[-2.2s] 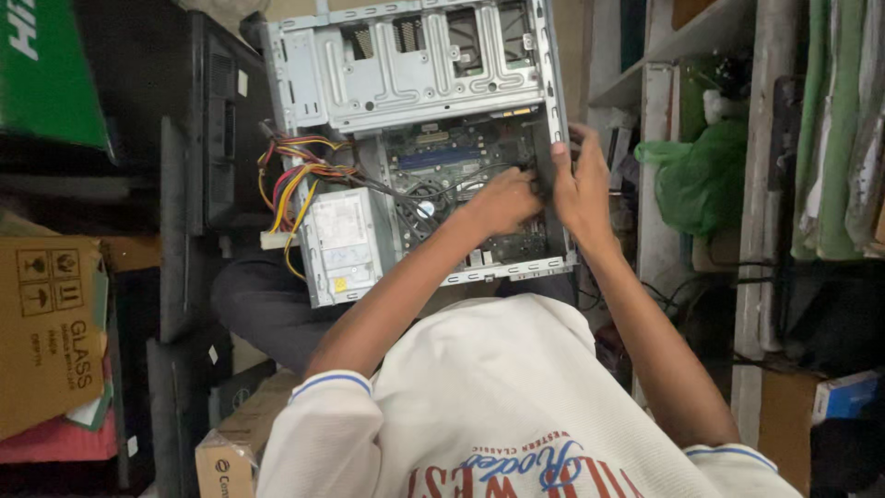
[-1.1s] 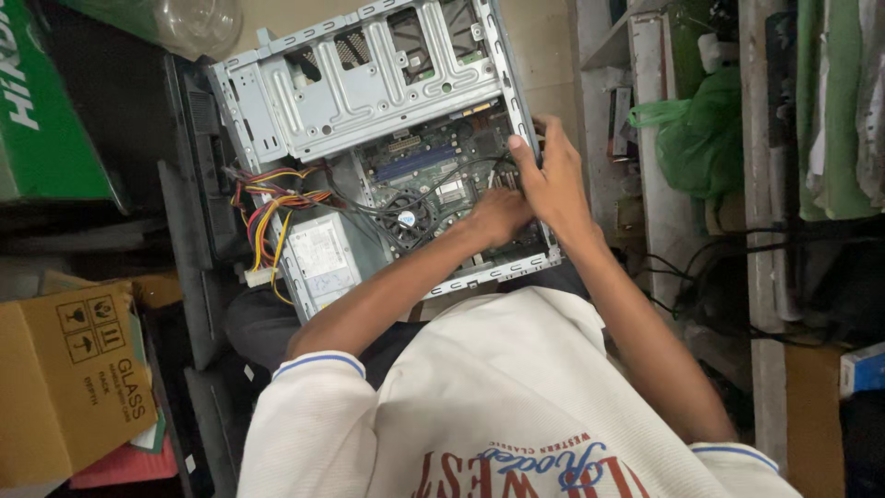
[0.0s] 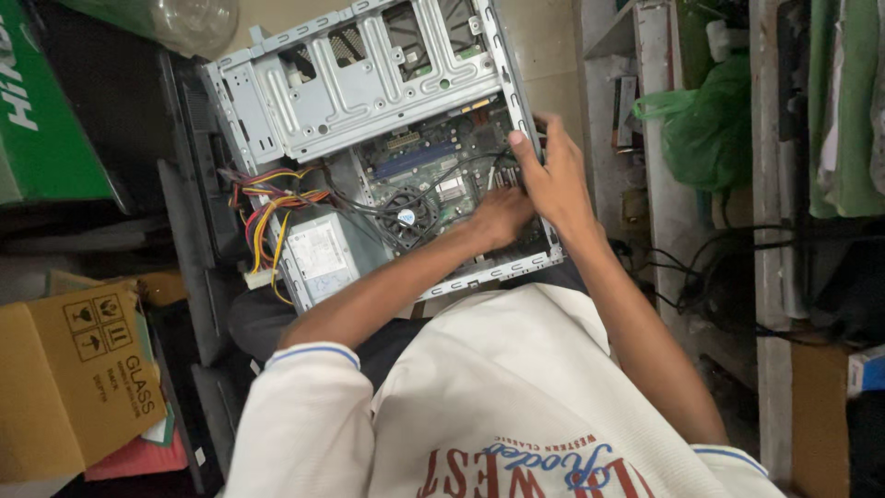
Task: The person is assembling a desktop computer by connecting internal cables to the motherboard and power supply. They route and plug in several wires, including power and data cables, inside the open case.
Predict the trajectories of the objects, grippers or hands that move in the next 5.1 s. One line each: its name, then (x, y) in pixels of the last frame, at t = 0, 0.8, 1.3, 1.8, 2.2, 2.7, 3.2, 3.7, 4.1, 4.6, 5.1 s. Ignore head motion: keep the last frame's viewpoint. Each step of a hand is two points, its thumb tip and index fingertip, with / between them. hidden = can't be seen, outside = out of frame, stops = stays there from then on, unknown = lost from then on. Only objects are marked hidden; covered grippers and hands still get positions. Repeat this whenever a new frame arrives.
open desktop computer case: (387, 149) (388, 161) (388, 155) (385, 148) (397, 145) (391, 148) (385, 150) (378, 152) (385, 162) stops
black cable with orange connector: (404, 208) (387, 227) (211, 219) (124, 215) (203, 243) (151, 228) stops
black cable with dark connector: (449, 174) (449, 174) (449, 174) (449, 174) (449, 174) (449, 174) (449, 174) (449, 174) (411, 188) (409, 194) (410, 197)
right hand: (516, 134)/(532, 115) (519, 135)/(532, 122) (517, 130)/(528, 122) (509, 137)/(526, 127) (510, 137)/(525, 130) (512, 133)/(524, 128) (513, 134)/(524, 134) (512, 133)/(522, 131) (531, 129)/(532, 133) stops

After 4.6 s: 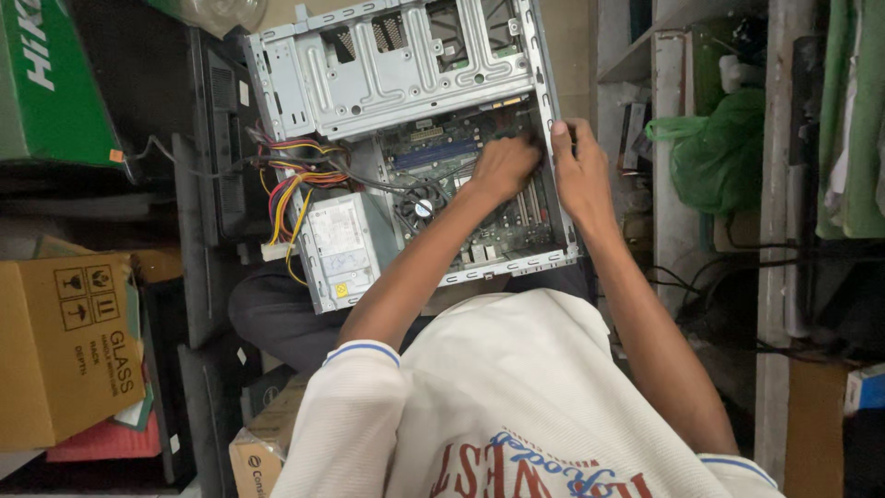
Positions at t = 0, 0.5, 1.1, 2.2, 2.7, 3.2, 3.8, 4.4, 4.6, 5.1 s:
black cable with dark connector: (422, 191) (422, 194) (424, 195) (426, 183) (405, 106) (211, 119) (304, 148) (304, 154) (287, 164) hidden
left hand: (520, 167)/(525, 164) (526, 165)/(528, 161) (538, 167)/(529, 156) (548, 163)/(533, 148) (491, 41)/(472, 65) outside/(12, 88) (303, 198)/(312, 207) (325, 208)/(330, 213) (278, 208)/(283, 210) (225, 238)/(225, 242)
right hand: (559, 124)/(561, 125) (557, 124)/(561, 125) (553, 127)/(561, 125) (541, 128)/(559, 118) (555, 116)/(554, 128) (555, 118)/(555, 125) (542, 119)/(547, 128) (542, 117)/(550, 129) (536, 125)/(544, 120) (553, 118)/(549, 123)

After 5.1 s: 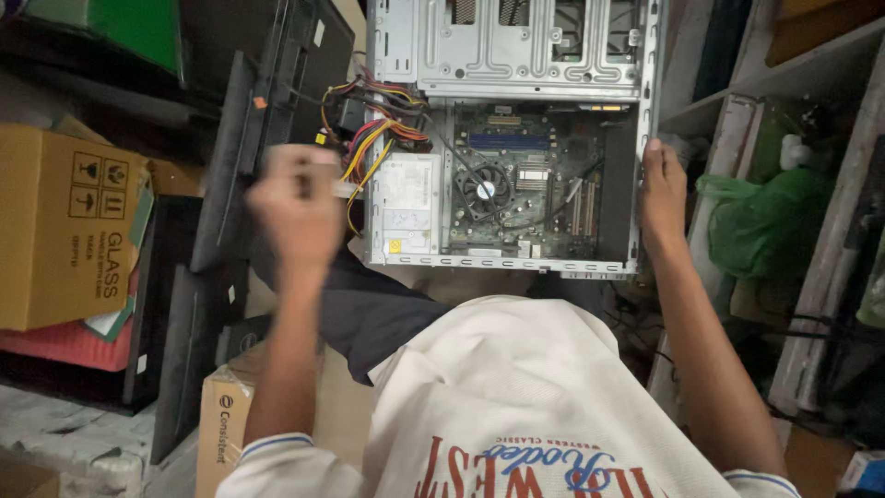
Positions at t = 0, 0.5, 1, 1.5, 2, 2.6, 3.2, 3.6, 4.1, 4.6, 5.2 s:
black cable with white-tagged end: (536, 221) (512, 226) (508, 206) (498, 200) (498, 208) (499, 197) (292, 39) (293, 94) (293, 135) (338, 122) (350, 120)
left hand: (324, 160)/(319, 165) (587, 177)/(578, 159) (588, 171)/(589, 168) (587, 172)/(594, 157) (589, 167)/(591, 167) (610, 155)/(599, 148) outside unknown

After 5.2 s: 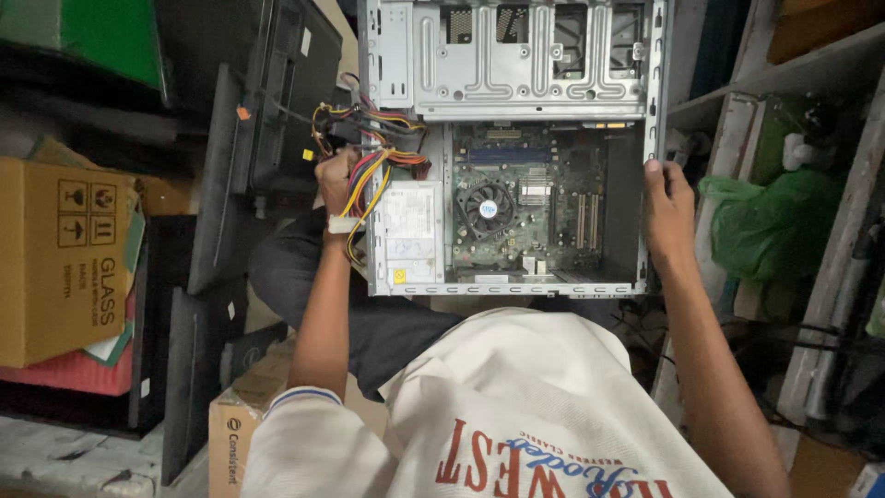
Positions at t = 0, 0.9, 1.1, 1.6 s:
left hand: (370, 155)/(357, 173) (333, 181)/(332, 162) (299, 187)/(297, 170) (355, 186)/(303, 148)

